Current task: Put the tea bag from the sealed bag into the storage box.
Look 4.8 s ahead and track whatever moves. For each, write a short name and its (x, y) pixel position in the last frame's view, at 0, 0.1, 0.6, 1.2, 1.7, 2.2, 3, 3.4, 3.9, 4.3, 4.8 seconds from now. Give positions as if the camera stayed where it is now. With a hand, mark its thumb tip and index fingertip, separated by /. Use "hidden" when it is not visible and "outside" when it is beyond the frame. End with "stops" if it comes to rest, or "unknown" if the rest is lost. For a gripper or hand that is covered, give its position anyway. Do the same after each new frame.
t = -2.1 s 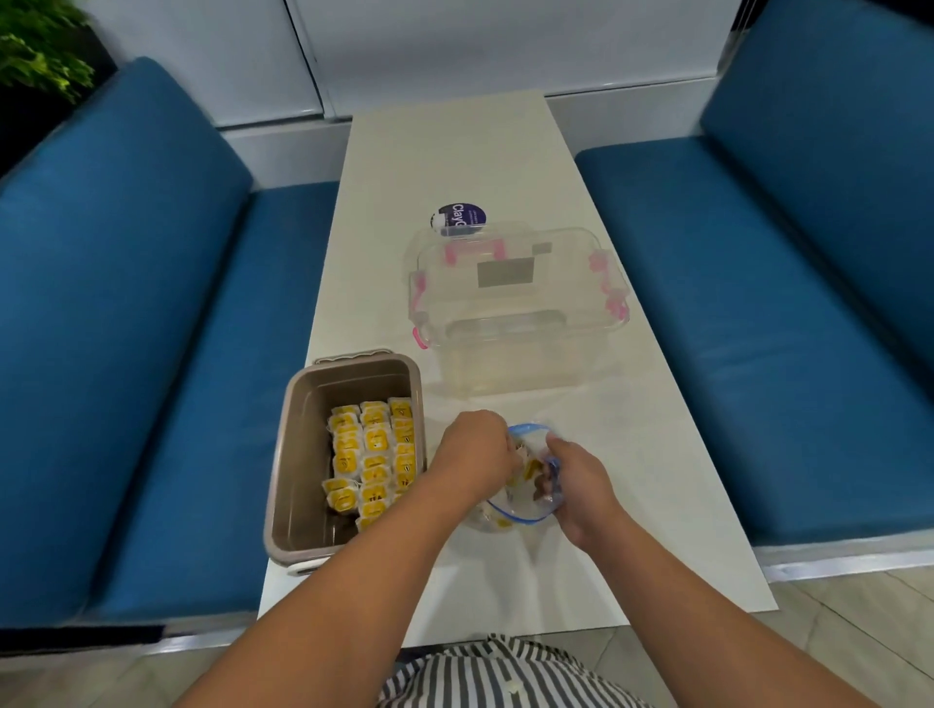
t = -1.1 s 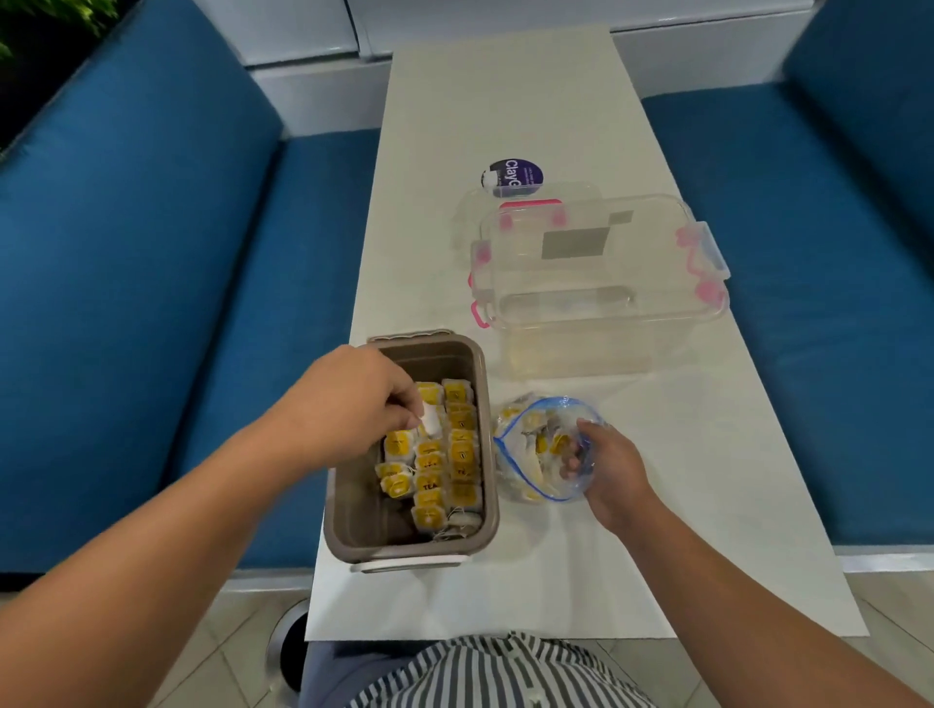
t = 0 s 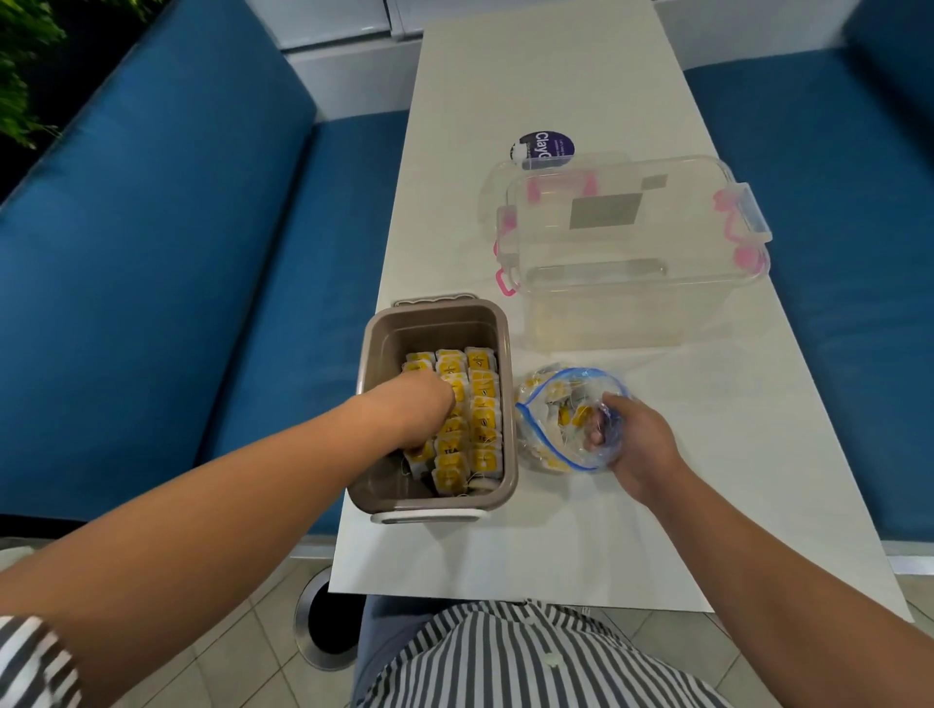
clear zip bag with blue seal: (566, 420) (567, 420) (567, 424) (578, 443) (583, 447) (570, 441) (574, 430) (574, 430) (574, 430) (568, 433) (600, 450)
yellow-tagged tea bag: hidden hidden hidden hidden (616, 409) (614, 403) (406, 473) stops
left hand: (418, 425)/(428, 425) (418, 431)/(427, 426) (451, 359)/(471, 364) (580, 418)/(574, 415) (588, 410)/(576, 417) (586, 396)/(601, 383) (400, 449)/(405, 452) (416, 442)/(416, 447) (406, 423)/(408, 425) (440, 418)/(442, 404) (588, 425)/(602, 426)
right hand: (603, 402)/(604, 406) (603, 402)/(603, 407) (603, 406)/(603, 416) (612, 416)/(592, 410) (619, 398)/(593, 406) (618, 394)/(605, 423) (611, 393)/(612, 421) (609, 394)/(608, 419) (609, 397)/(607, 418) (608, 396)/(607, 420) (599, 430)/(596, 430)

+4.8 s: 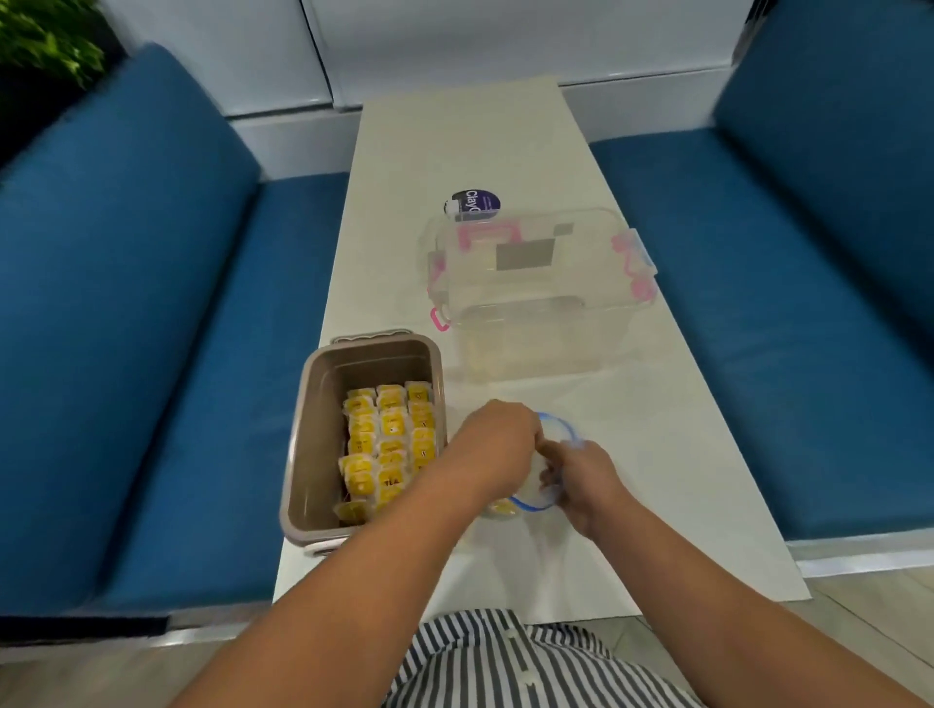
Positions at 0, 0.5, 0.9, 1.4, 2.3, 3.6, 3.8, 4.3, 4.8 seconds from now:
clear zip bag with blue seal: (537, 467) (563, 459) (571, 461) (567, 464) (521, 441) (517, 449) (514, 449) (519, 459) (527, 457)
yellow-tagged tea bag: hidden hidden (576, 439) (571, 443) (453, 359) (358, 496) (358, 479) hidden hidden
left hand: (521, 440)/(534, 441) (525, 442)/(536, 432) (583, 441)/(553, 451) (562, 446)/(560, 444) (435, 360)/(451, 337) (353, 468)/(348, 474) (370, 463)/(355, 459) (508, 429)/(516, 432) (541, 417)/(516, 422)
right hand: (534, 448)/(532, 448) (587, 455)/(578, 454) (584, 449)/(572, 440) (583, 441)/(568, 435) (551, 417)/(539, 415) (540, 427)/(533, 421) (540, 427)/(533, 424) (532, 424)/(523, 426) (543, 425)/(532, 428)

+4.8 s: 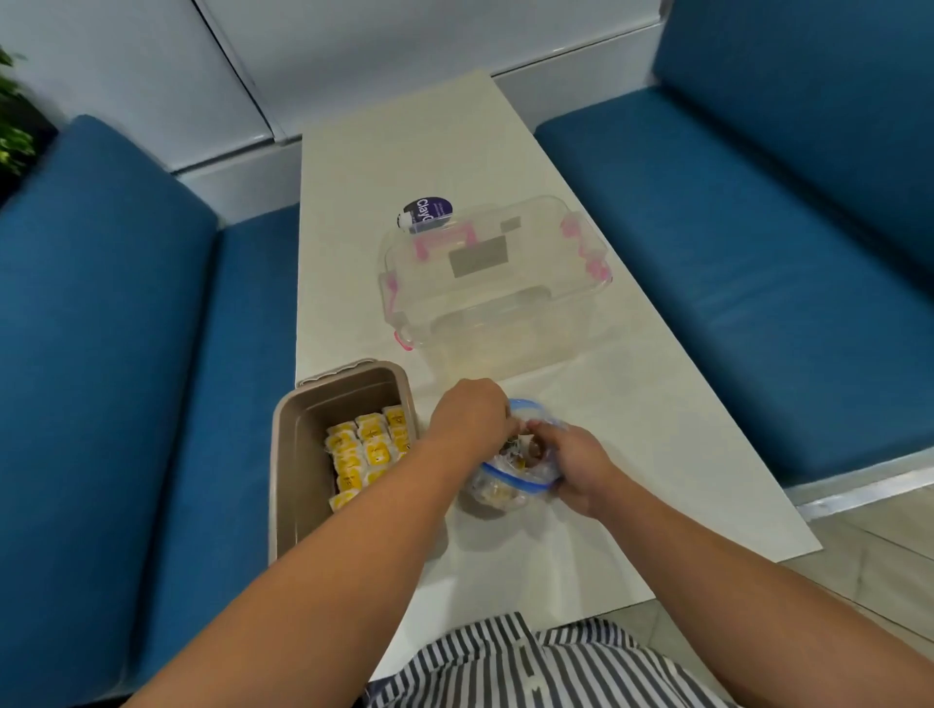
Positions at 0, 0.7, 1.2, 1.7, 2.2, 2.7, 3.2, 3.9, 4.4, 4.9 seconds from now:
yellow-tagged tea bag: hidden (536, 441) (539, 449) (503, 413) (372, 442) hidden hidden hidden hidden hidden
left hand: (520, 419)/(497, 429) (520, 447)/(525, 451) (531, 456)/(541, 437) (516, 405)/(501, 400) (368, 439)/(359, 435) (369, 537)/(377, 540) (376, 533)/(381, 535) (489, 434)/(500, 432) (496, 424)/(492, 423) (508, 410)/(509, 413)
right hand: (524, 427)/(515, 431) (537, 422)/(519, 427) (546, 425)/(523, 426) (540, 423)/(523, 430) (531, 422)/(529, 432) (527, 419)/(522, 431) (530, 420)/(522, 435) (517, 444)/(509, 436) (523, 439)/(516, 427) (537, 415)/(525, 422)

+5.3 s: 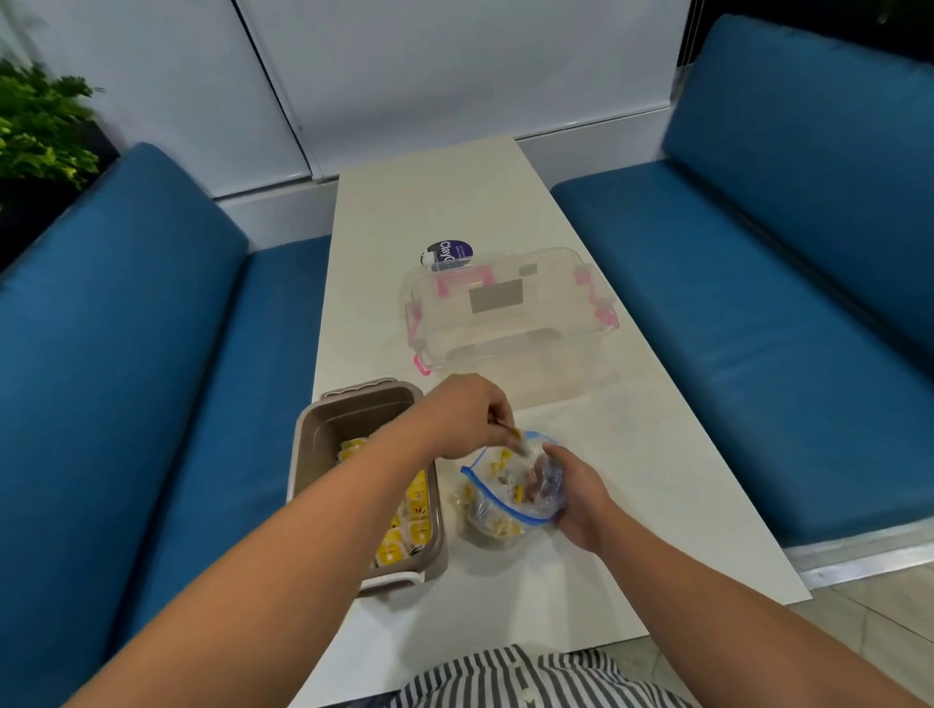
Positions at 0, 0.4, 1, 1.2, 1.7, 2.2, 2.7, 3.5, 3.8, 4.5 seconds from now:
clear zip bag with blue seal: (512, 489) (514, 487) (510, 485) (510, 485) (508, 487) (529, 510) (560, 517) (540, 503) (516, 495) (498, 491)
yellow-tagged tea bag: (518, 442) (398, 451) hidden hidden hidden hidden hidden hidden hidden hidden
yellow-tagged tea bag: hidden hidden hidden hidden hidden hidden hidden (536, 465) (444, 434) hidden
left hand: (518, 439)/(509, 429) (394, 448)/(388, 444) (346, 544)/(340, 543) (350, 537)/(345, 538) (369, 530)/(355, 525) (518, 469)/(527, 466) (510, 507)/(526, 500) (525, 445)/(529, 426) (430, 447)/(439, 414) (334, 507)/(344, 510)
right hand: (539, 449)/(524, 459) (537, 450)/(524, 455) (530, 449)/(524, 453) (529, 447)/(521, 451) (521, 454)/(514, 460) (538, 484)/(533, 480) (583, 500)/(582, 494) (580, 476)/(574, 483) (548, 469)/(548, 475) (521, 478)/(519, 480)

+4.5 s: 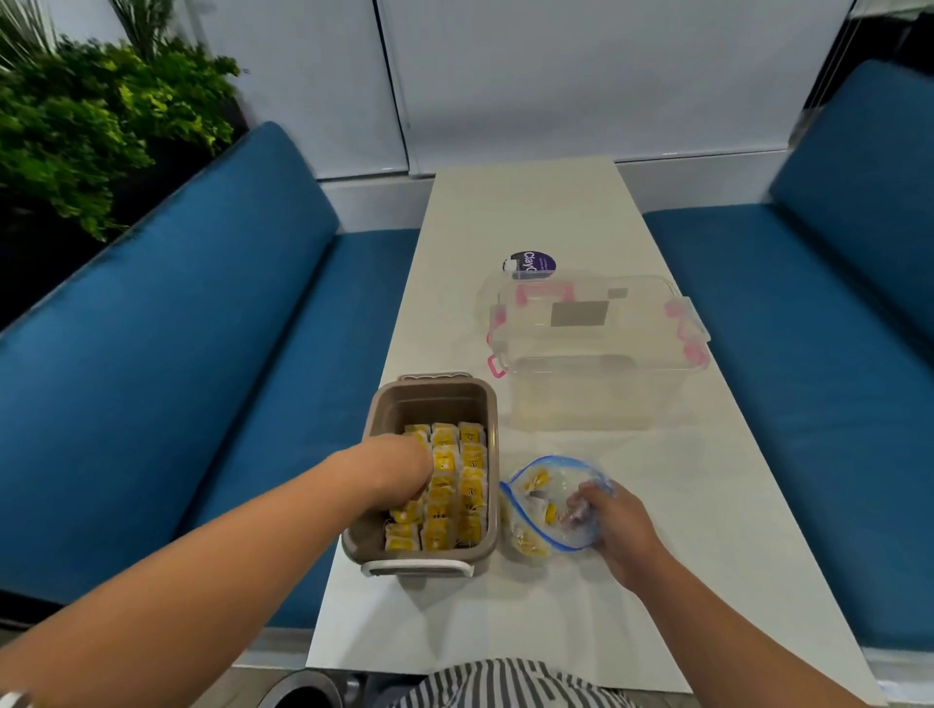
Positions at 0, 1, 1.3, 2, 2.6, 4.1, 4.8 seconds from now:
clear zip bag with blue seal: (553, 507) (555, 513) (565, 524) (610, 542) (597, 554) (567, 522) (575, 522)
yellow-tagged tea bag: hidden hidden hidden hidden (597, 530) (550, 407) (446, 396)
left hand: (396, 484)/(403, 489) (401, 502)/(406, 494) (467, 444)/(467, 442) (600, 532)/(600, 518) (590, 531)/(593, 543) (532, 397)/(542, 386) (435, 385)/(437, 385)
right hand: (579, 500)/(576, 501) (576, 498)/(574, 495) (588, 513)/(588, 502) (634, 539)/(631, 531) (607, 537)/(609, 531) (600, 512)/(597, 497) (600, 509)/(604, 514)

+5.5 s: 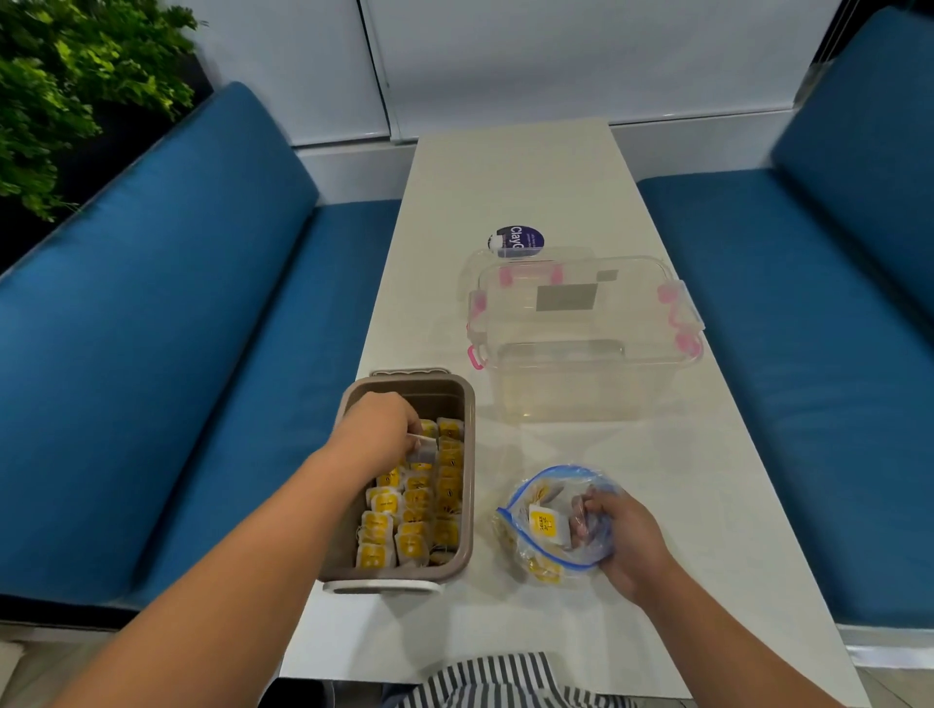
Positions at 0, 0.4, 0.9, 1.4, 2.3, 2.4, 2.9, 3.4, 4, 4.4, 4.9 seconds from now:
clear zip bag with blue seal: (558, 523) (556, 523) (554, 524) (568, 541) (562, 547) (558, 544) (540, 507) (544, 510) (546, 510) (544, 509) (537, 510)
yellow-tagged tea bag: (423, 448) (421, 473) stops
yellow-tagged tea bag: (547, 526) (547, 526) (547, 526) (554, 545) (564, 531) (569, 509) (408, 414) hidden hidden hidden hidden
left hand: (417, 439)/(418, 438) (417, 469)/(417, 460) (447, 410)/(456, 401) (541, 517)/(563, 515) (575, 520)/(564, 508) (575, 493)/(568, 487) (416, 401)/(414, 402) (389, 449)/(393, 455) (389, 449)/(390, 452) (392, 464)/(399, 460) (404, 442)/(407, 436)
right hand: (584, 506)/(579, 502) (585, 506)/(582, 506) (581, 509)/(573, 503) (584, 522)/(573, 518) (593, 524)/(580, 520) (592, 520)/(579, 517) (572, 498)/(565, 495) (571, 502)/(560, 501) (571, 503)/(558, 501) (570, 503)/(557, 502) (554, 504)/(554, 510)

